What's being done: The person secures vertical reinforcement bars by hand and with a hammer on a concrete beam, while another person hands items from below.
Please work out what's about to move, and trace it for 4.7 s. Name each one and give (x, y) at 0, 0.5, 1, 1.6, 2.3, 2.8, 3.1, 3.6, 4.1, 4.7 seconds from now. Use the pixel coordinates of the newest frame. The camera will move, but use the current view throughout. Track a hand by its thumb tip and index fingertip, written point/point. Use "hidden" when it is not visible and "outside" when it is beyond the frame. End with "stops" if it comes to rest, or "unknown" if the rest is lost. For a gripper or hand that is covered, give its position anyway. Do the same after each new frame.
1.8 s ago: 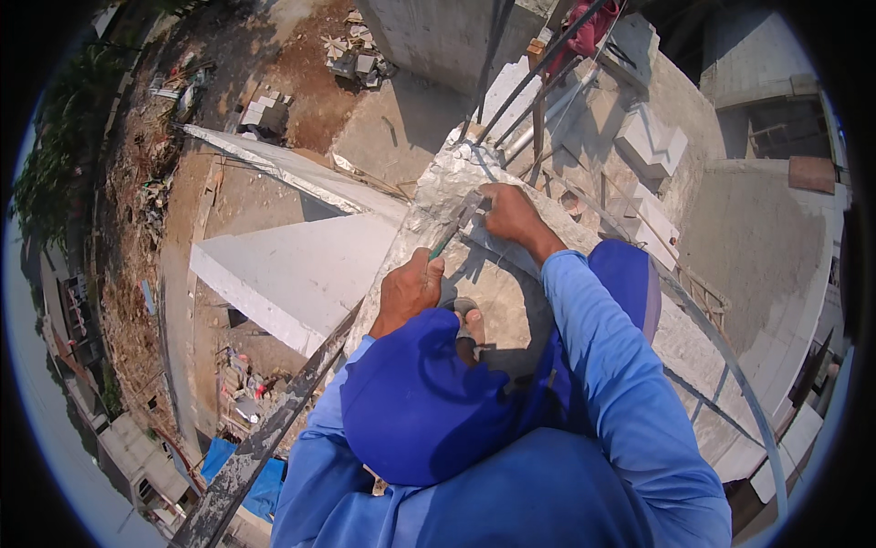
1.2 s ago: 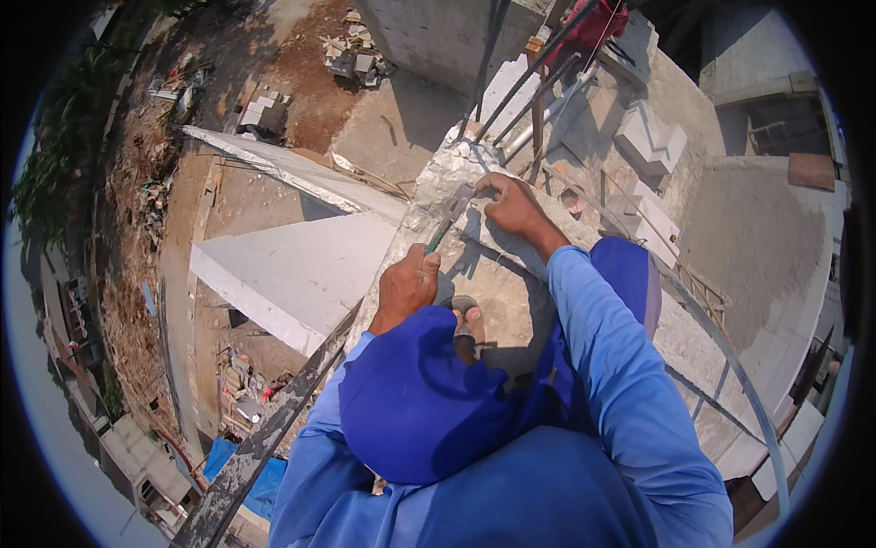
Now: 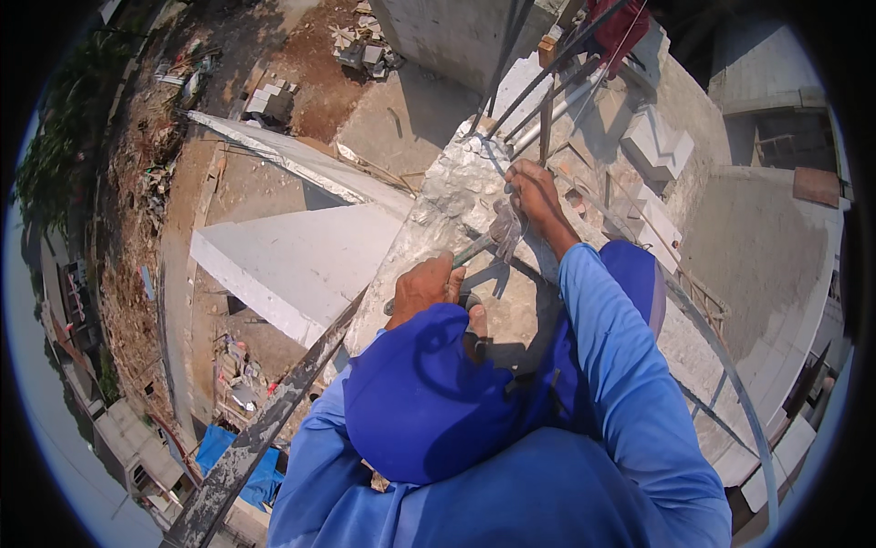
claw hammer with green handle: (469, 252) (472, 254) (466, 254) hidden hidden (438, 268) hidden hidden hidden hidden
left hand: (463, 271)/(451, 262) (462, 272)/(452, 262) (461, 274)/(450, 263) (503, 241)/(502, 224) (457, 242)/(456, 251) (428, 268)/(425, 251) (482, 227)/(485, 223) (477, 211)/(473, 214) (478, 208)/(473, 208) (469, 214)/(466, 218)
right hand: (515, 174)/(508, 181) (514, 176)/(509, 182) (510, 175)/(508, 183) (490, 193)/(482, 190) (501, 217)/(501, 212) (499, 217)/(503, 213) (493, 215)/(495, 209) (507, 198)/(505, 196) (502, 199)/(502, 199) (488, 201)/(487, 196)

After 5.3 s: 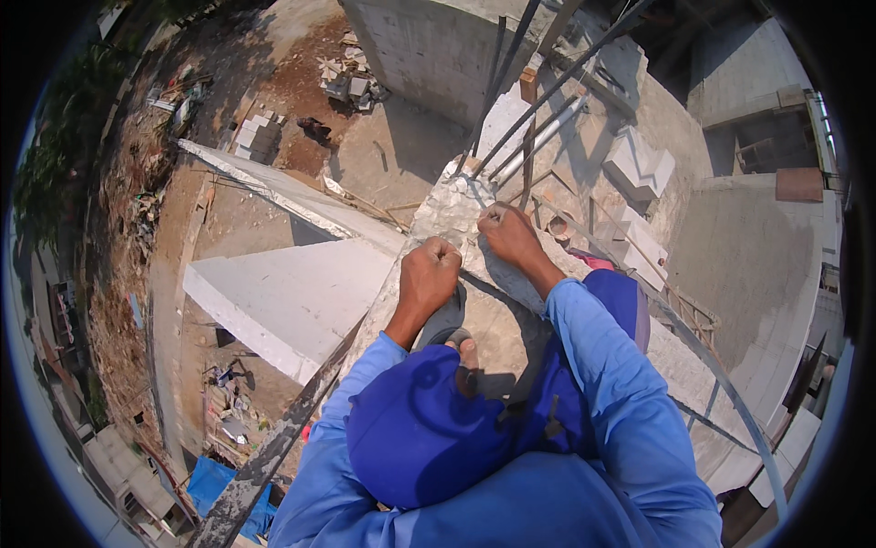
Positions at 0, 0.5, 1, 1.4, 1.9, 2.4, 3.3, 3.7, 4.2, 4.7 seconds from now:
left hand: (455, 255)/(452, 258) (480, 218)/(477, 215) (432, 231)/(432, 224) (494, 247)/(490, 243) (494, 252)/(492, 248) (471, 242)/(470, 243) (468, 249)/(467, 253) (469, 238)/(468, 243) (471, 236)/(469, 240) (458, 248)/(454, 253)
right hand: (487, 223)/(489, 221) (477, 226)/(479, 228) (512, 206)/(506, 214) (524, 212)/(517, 214) (515, 214)/(512, 215) (490, 218)/(485, 219) (484, 230)/(483, 235) (485, 229)/(485, 236) (485, 230)/(485, 235) (479, 224)/(479, 230)

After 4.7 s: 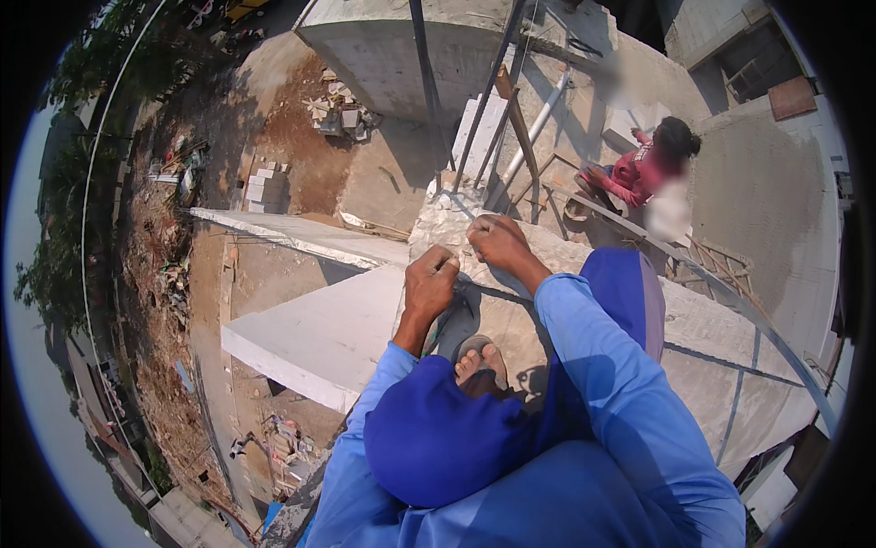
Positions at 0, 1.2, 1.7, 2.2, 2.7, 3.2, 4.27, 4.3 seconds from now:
left hand: (454, 262)/(452, 268) (461, 223)/(459, 220) (460, 321)/(453, 306) (415, 457)/(413, 456) (434, 332)/(433, 327) (476, 271)/(465, 247) (469, 250)/(466, 247) (466, 250)/(465, 248)
right hand: (472, 234)/(474, 239) (472, 240)/(472, 240) (484, 229)/(486, 235) (488, 222)/(490, 225) (488, 227)/(491, 231) (483, 233)/(487, 235) (477, 241)/(479, 244) (477, 241)/(478, 244)

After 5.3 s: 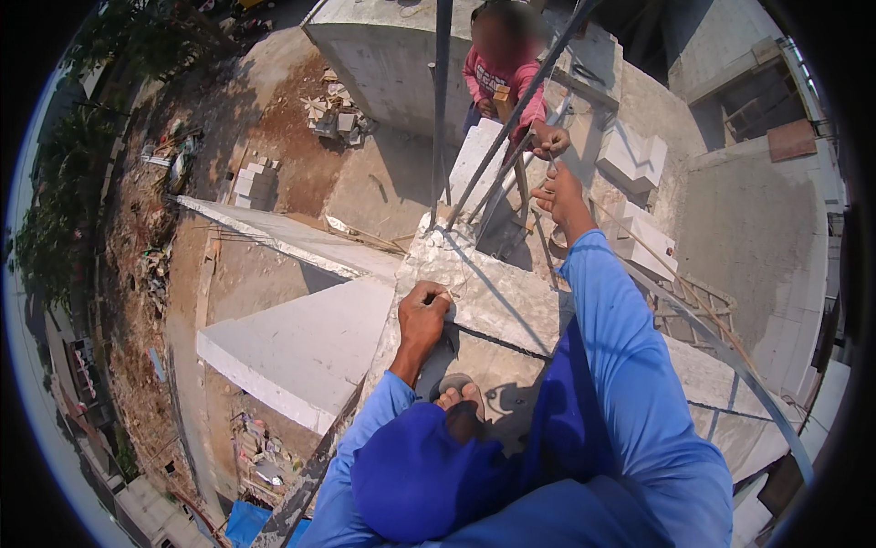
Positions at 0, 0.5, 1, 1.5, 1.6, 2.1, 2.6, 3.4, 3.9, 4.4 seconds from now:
small metal nail: (450, 293) (439, 290) (450, 293) (446, 283) (445, 284) (458, 272) (465, 266) (475, 265) (461, 253) hidden
dark metal nail: (552, 156) (545, 184) (572, 209) (489, 309) (487, 311) hidden hidden hidden hidden hidden
left hand: (446, 297)/(446, 296) (441, 290)/(439, 290) (432, 271)/(430, 267) (432, 255)/(431, 253) (431, 258)/(430, 258) (454, 260)/(451, 261) (465, 257)/(461, 253) (470, 259)/(473, 252) (453, 253)/(451, 252) (431, 306)/(427, 306)
right hand: (555, 165)/(547, 173) (550, 189)/(546, 190) (567, 233)/(557, 233) (509, 309)/(507, 302) (505, 308)/(505, 301) (465, 283)/(467, 285) (461, 276)/(463, 274) (467, 274)/(461, 270) (465, 270)/(461, 274) (471, 265)/(471, 267)

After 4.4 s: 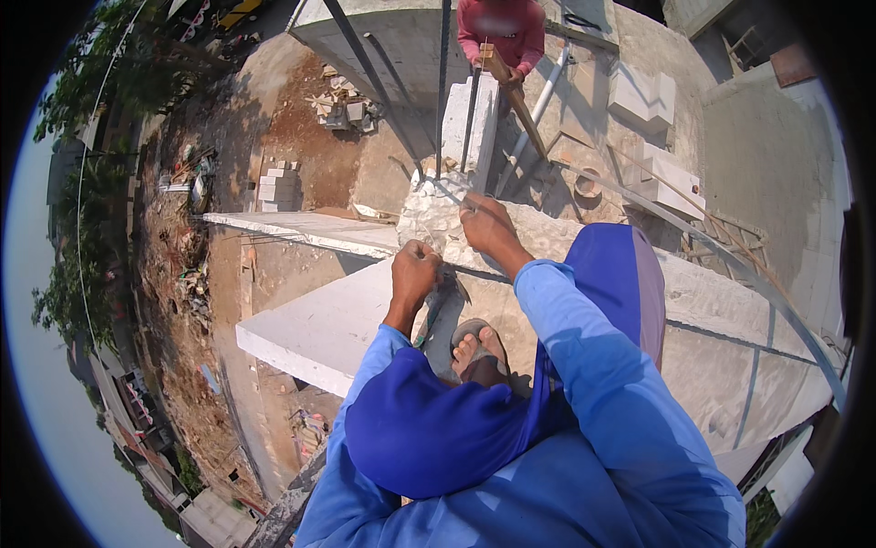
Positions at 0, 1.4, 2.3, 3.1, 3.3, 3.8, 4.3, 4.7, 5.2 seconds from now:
left hand: (436, 256)/(433, 257) (443, 248)/(448, 250) (462, 243)/(473, 244) (445, 260)/(437, 244) (435, 269)/(411, 253) (423, 292)/(394, 283) (410, 286)/(405, 284) (391, 316)/(391, 320) (414, 250)/(416, 232)
right hand: (467, 210)/(468, 213) (433, 216)/(430, 215) (457, 216)/(454, 218) (468, 204)/(461, 209) (456, 200)/(448, 206) (453, 202)/(444, 207) (453, 209)/(445, 214) (449, 216)/(439, 221) (451, 220)/(437, 224)

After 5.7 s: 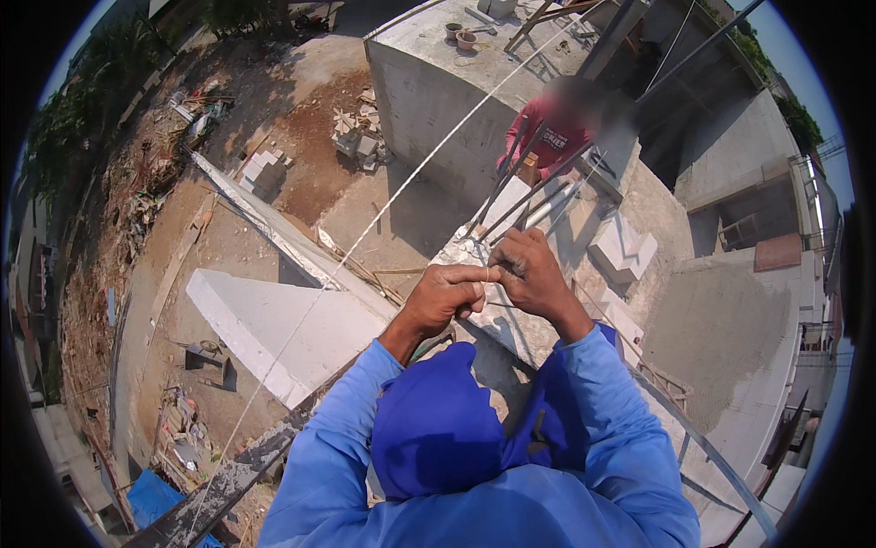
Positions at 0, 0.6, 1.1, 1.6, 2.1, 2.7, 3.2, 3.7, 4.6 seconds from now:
thin white string line: (657, 75) (672, 62) (669, 67) (669, 69) (671, 70) (672, 67) (664, 80) stops
left hand: (483, 289)/(495, 277) (506, 245)/(500, 217) (501, 255)/(503, 225) (498, 250)/(509, 227) (499, 249)/(497, 242) (500, 244)/(493, 238) (489, 248)/(486, 243) (470, 239)/(472, 227) (482, 280)/(494, 276)
right hand: (499, 270)/(500, 264) (504, 242)/(510, 246) (506, 242)/(507, 246) (505, 238)/(504, 257) (508, 244)/(506, 255) (505, 242)/(502, 256) (506, 238)/(506, 246) (511, 246)/(514, 239) (502, 261)/(506, 253)

